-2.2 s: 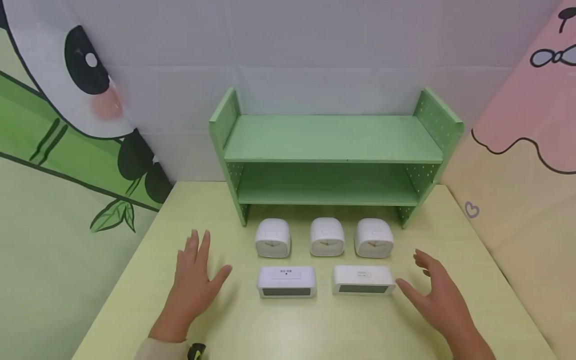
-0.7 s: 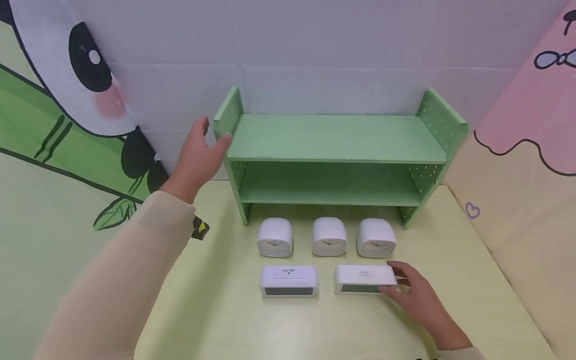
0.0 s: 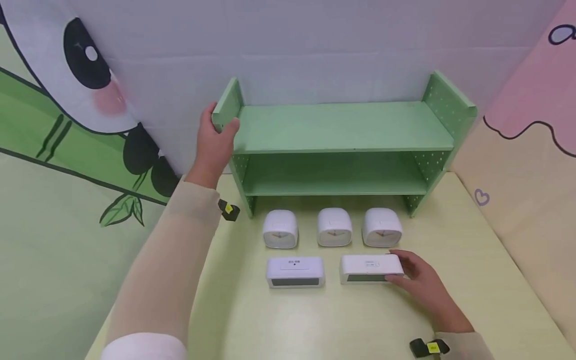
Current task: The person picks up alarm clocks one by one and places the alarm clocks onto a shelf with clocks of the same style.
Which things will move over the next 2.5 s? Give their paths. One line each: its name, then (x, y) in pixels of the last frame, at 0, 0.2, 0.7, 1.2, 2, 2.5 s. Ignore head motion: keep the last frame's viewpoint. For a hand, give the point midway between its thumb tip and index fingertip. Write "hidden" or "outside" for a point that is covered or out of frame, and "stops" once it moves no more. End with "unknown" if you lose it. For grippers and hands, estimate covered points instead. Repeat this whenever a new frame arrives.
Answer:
right hand: (379, 262) (379, 263) (380, 264) (379, 264) (384, 261) (389, 254)

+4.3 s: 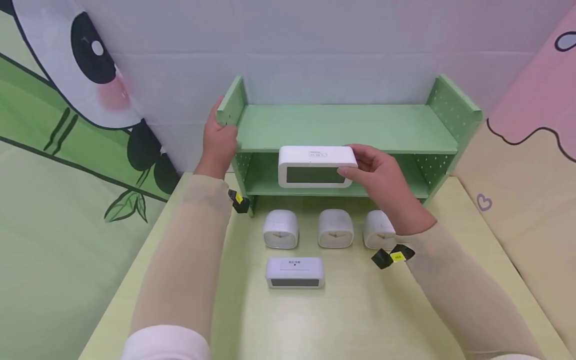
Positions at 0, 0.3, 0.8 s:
slim white digital alarm clock: (317, 167) (308, 150) (296, 125)
right hand: (332, 159) (324, 141) (310, 117)

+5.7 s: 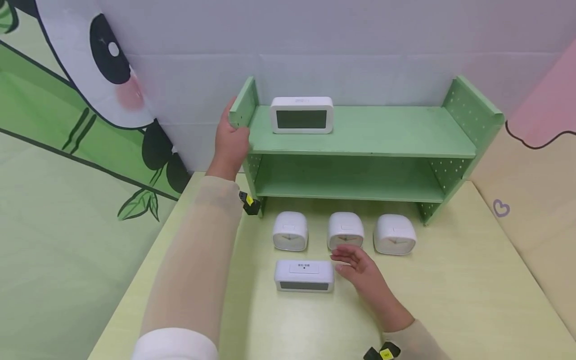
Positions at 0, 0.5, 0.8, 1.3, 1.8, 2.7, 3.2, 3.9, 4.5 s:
lavender-white digital alarm clock: (304, 276) (304, 276) (304, 275) (304, 274) (307, 275) (312, 274) (333, 268) (367, 240) (408, 210)
right hand: (328, 257) (318, 263) (311, 269) (311, 270) (315, 271) (321, 269) (342, 262) (377, 236) (419, 208)

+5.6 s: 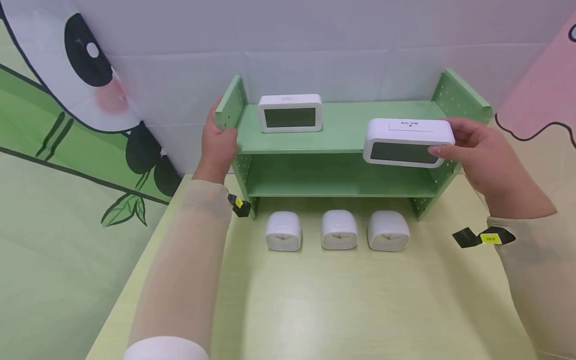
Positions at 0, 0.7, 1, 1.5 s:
lavender-white digital alarm clock: (408, 143) (387, 113) (381, 114) (379, 113)
right hand: (421, 140) (397, 106) (390, 108) (387, 107)

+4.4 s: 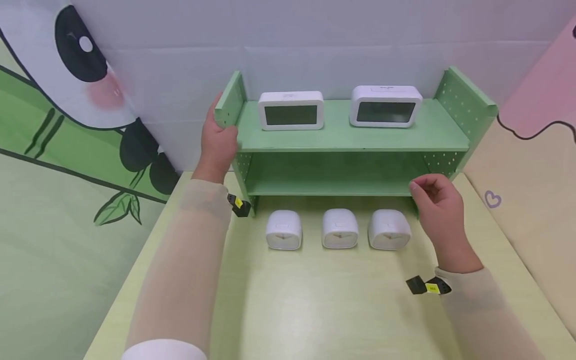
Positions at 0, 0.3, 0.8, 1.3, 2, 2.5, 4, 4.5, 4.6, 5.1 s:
rounded white analog alarm clock: (389, 230) (389, 230) (389, 230) (389, 230) (389, 230) (391, 229) (398, 225) (402, 219) (403, 217) (403, 200)
right hand: (404, 185) (394, 205) (392, 219) (389, 224) (383, 228) (383, 229) (389, 225) (393, 219) (394, 217) (393, 198)

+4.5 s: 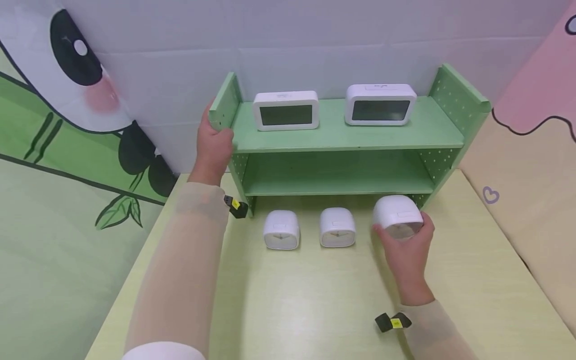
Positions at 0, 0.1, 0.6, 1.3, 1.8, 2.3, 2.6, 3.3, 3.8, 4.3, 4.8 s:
rounded white analog alarm clock: (398, 217) (399, 215) (399, 198) (397, 179) (389, 169) (389, 166) stops
right hand: (390, 217) (391, 215) (389, 196) (389, 177) (379, 168) (382, 162) (380, 159) (379, 156) (387, 161) (380, 186) (358, 216)

